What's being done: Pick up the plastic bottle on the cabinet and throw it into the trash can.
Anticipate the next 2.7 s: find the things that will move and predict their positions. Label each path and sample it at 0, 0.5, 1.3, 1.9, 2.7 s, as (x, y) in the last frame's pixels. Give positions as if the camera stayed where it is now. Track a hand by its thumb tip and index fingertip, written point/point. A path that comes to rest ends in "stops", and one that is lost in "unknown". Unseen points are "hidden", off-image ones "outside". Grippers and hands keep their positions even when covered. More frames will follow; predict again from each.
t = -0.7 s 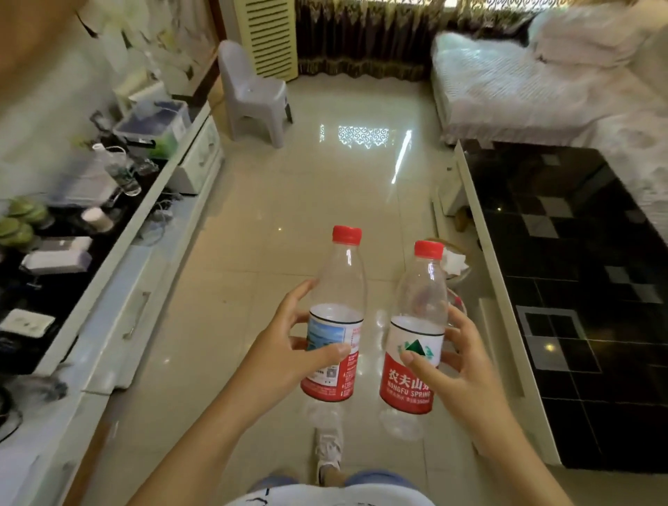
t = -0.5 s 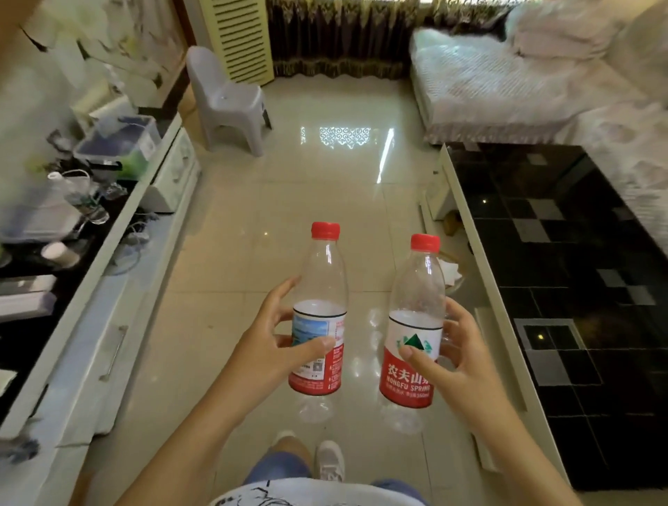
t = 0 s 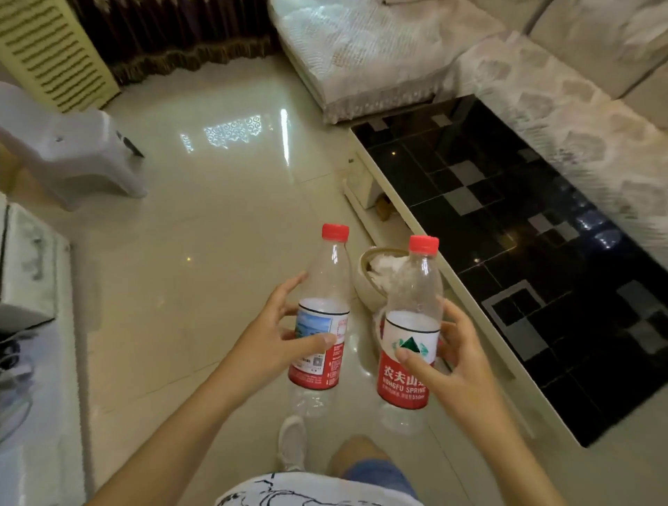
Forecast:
red-capped plastic bottle with blue picture on label: (323, 319) (406, 229) (410, 293) (412, 312) (408, 307)
red-capped plastic bottle with green mountain logo: (411, 334) (444, 253) (425, 315) (414, 330) (417, 335)
left hand: (334, 336)/(309, 267) (412, 238)/(408, 198) (409, 302)/(410, 289) (406, 322)/(410, 306) (397, 314)/(423, 306)
right hand: (403, 359)/(427, 297) (429, 264)/(465, 240) (415, 311)/(439, 318) (405, 327)/(424, 336) (395, 346)/(413, 331)

